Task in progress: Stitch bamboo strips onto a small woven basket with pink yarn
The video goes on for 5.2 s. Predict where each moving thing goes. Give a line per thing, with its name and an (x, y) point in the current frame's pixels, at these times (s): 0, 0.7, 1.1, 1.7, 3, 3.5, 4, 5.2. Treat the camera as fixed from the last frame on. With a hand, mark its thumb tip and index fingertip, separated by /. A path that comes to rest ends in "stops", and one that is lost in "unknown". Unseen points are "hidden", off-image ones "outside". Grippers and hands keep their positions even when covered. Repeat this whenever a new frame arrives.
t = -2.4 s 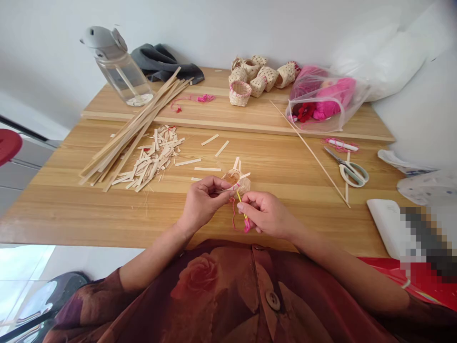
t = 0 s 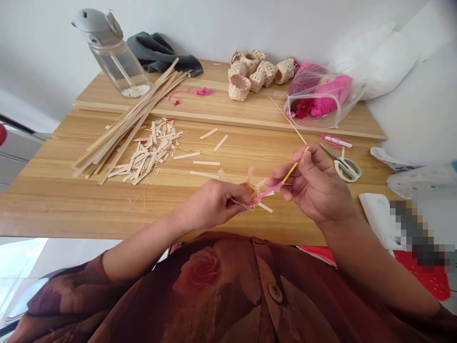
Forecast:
small unfinished woven bamboo basket: (248, 195) (242, 231) (244, 233) (247, 231) (248, 233) (247, 233) (247, 234) (244, 228)
yellow needle threaded with pink yarn: (293, 167) (300, 165) (256, 212) (256, 188) (262, 192) (261, 192) (257, 194) (277, 250)
left hand: (248, 207)/(251, 210) (250, 229)/(248, 226) (251, 230)/(249, 228) (251, 230)/(244, 225) (241, 230)/(243, 229) (244, 231)/(249, 235) (242, 234)/(247, 238) (236, 245)/(238, 248)
right hand: (300, 153)/(294, 162) (286, 167)/(290, 169) (253, 225)/(252, 230) (247, 198)/(264, 199) (248, 200)/(261, 207) (247, 202)/(261, 208) (243, 204)/(259, 209) (253, 238)/(275, 250)

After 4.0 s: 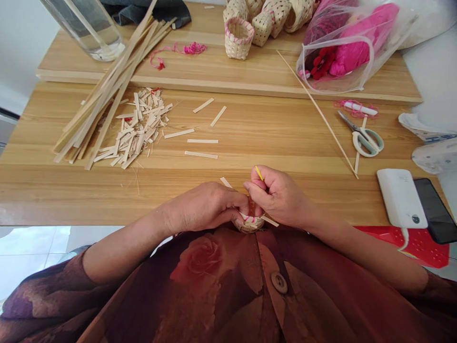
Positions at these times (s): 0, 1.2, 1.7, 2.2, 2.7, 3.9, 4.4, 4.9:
small unfinished woven bamboo basket: (249, 218) (245, 213) (239, 224) (235, 222) (239, 219) (241, 216) (245, 214) (246, 215)
yellow needle threaded with pink yarn: (260, 174) (284, 239) (274, 237) (270, 230) (266, 217) (265, 194) (265, 189) (265, 190)
left hand: (243, 218)/(249, 222) (236, 231)/(239, 233) (227, 243)/(231, 240) (236, 230)/(236, 242) (234, 235)/(227, 240) (233, 232)/(247, 238) (231, 241)/(246, 252) (236, 229)/(249, 245)
right hand: (245, 186)/(263, 191) (255, 225)/(282, 238) (250, 232)/(273, 242) (247, 227)/(271, 236) (247, 220)/(270, 226) (247, 208)/(269, 210) (247, 203)/(268, 205) (248, 205)/(269, 206)

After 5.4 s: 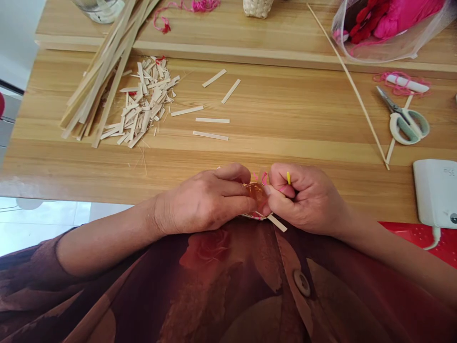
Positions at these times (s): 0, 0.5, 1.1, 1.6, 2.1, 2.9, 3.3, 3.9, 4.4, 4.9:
yellow needle threaded with pink yarn: (288, 178) (286, 182) (288, 189) (288, 191) (287, 191) (294, 187) (294, 186) (292, 186) (292, 188) (293, 182)
left hand: (254, 212)/(262, 215) (250, 213)/(246, 216) (249, 217)/(242, 220) (245, 224)/(244, 221) (245, 223)/(247, 222) (245, 219)/(250, 220) (248, 218)/(249, 224) (249, 217)/(254, 232) (253, 215)/(253, 224) (252, 221)/(250, 227)
right hand: (271, 193)/(296, 196) (272, 195)/(294, 197) (273, 200)/(294, 204) (274, 202)/(298, 204) (274, 202)/(298, 203) (277, 200)/(302, 202) (273, 201)/(298, 202) (272, 199)/(299, 201) (271, 200)/(298, 203) (269, 196)/(299, 198)

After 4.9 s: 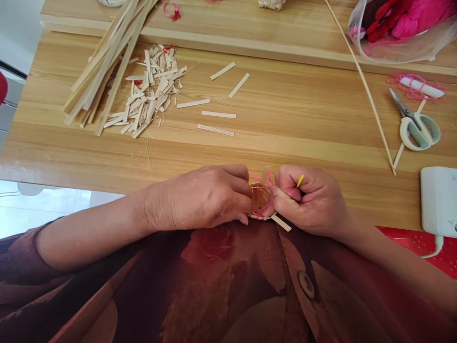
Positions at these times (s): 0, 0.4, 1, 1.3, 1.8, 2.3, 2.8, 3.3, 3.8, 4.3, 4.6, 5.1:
small unfinished woven bamboo basket: (261, 201) (261, 201) (264, 199) (258, 190) (264, 168) (268, 167) (271, 166) (275, 164) (277, 160) (278, 158) (286, 148) (276, 142)
yellow needle threaded with pink yarn: (300, 181) (301, 177) (307, 176) (278, 204) (294, 199) (299, 179) (300, 180) (307, 176) (317, 162) (315, 168) (281, 190) (262, 177)
left hand: (256, 219)/(252, 225) (255, 214)/(252, 217) (248, 199)/(255, 215) (253, 195)/(255, 205) (253, 176)/(258, 180) (257, 174)/(261, 184) (260, 171)/(264, 179) (264, 171)/(268, 178) (265, 169)/(272, 175) (264, 163)/(274, 170) (270, 155)/(275, 161) (275, 150)/(269, 149)
right hand: (273, 194)/(305, 197) (270, 192)/(305, 197) (275, 187)/(307, 196) (268, 195)/(288, 208) (274, 206)/(301, 209) (274, 202)/(301, 196) (276, 202)/(303, 197) (285, 197)/(305, 193) (298, 183)/(315, 184) (286, 187)/(314, 190) (273, 189)/(290, 202) (264, 174)/(266, 182)

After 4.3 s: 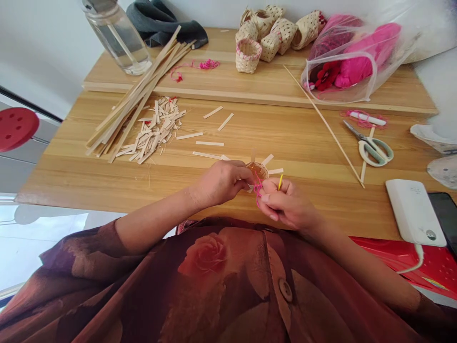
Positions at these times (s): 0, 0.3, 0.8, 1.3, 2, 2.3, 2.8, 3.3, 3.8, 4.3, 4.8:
small unfinished woven bamboo basket: (256, 176) (259, 168) (252, 164) (242, 144) (240, 145) (236, 147) (224, 140) (230, 143) (240, 150) (231, 194) (237, 204)
yellow needle threaded with pink yarn: (280, 182) (259, 203) (245, 192) (246, 197) (243, 159) (237, 156) (236, 160) (229, 149) (239, 152) (285, 130) (274, 137)
left hand: (246, 180)/(254, 186) (248, 174)/(251, 178) (251, 170)/(247, 169) (241, 142)/(231, 146) (237, 148)/(230, 148) (235, 152)/(229, 153) (227, 157)/(227, 157) (228, 166)/(235, 160) (234, 177)/(241, 178) (234, 194)/(238, 189) (243, 198)/(243, 196)
right hand: (259, 199)/(283, 201) (252, 202)/(266, 213) (246, 189)/(249, 197) (243, 195)/(251, 202) (249, 163)/(251, 170) (240, 159)/(242, 166) (237, 166)/(234, 162) (254, 155)/(247, 144) (246, 137)/(241, 145) (268, 146)/(280, 140) (257, 144)/(281, 143)

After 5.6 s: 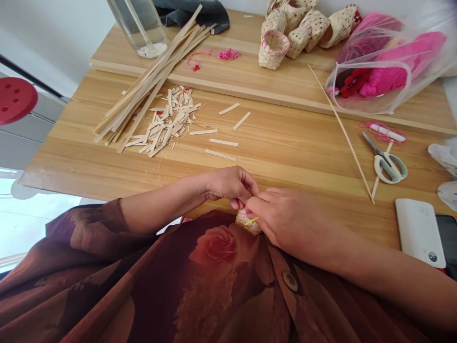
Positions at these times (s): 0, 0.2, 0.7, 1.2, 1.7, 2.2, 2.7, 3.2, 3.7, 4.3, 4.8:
small unfinished woven bamboo basket: (247, 220) (244, 217) (244, 218) (251, 220) (251, 221) (250, 221) (254, 221) (257, 222) (257, 222) (256, 223) (256, 226)
yellow needle threaded with pink yarn: (251, 221) (257, 231) (253, 227) (267, 211) (262, 216) (263, 221) (340, 143) (337, 132) (269, 191) (274, 194) (270, 198)
left hand: (253, 207)/(258, 204) (258, 209)/(259, 204) (256, 206)/(260, 201) (256, 206)/(258, 203) (257, 206)/(261, 204) (258, 208)/(262, 204) (262, 213)/(262, 209) (267, 218)/(264, 213) (271, 221)/(268, 214) (269, 222)/(262, 213) (263, 221)/(258, 213)
right hand: (253, 213)/(249, 215) (257, 224)/(256, 231) (250, 217)/(251, 223) (258, 215)/(255, 213) (258, 217)/(250, 220) (260, 223)/(262, 226) (312, 151)/(304, 151) (325, 132)/(317, 131) (266, 201)/(267, 208) (271, 208)/(281, 209) (264, 206)/(276, 212)

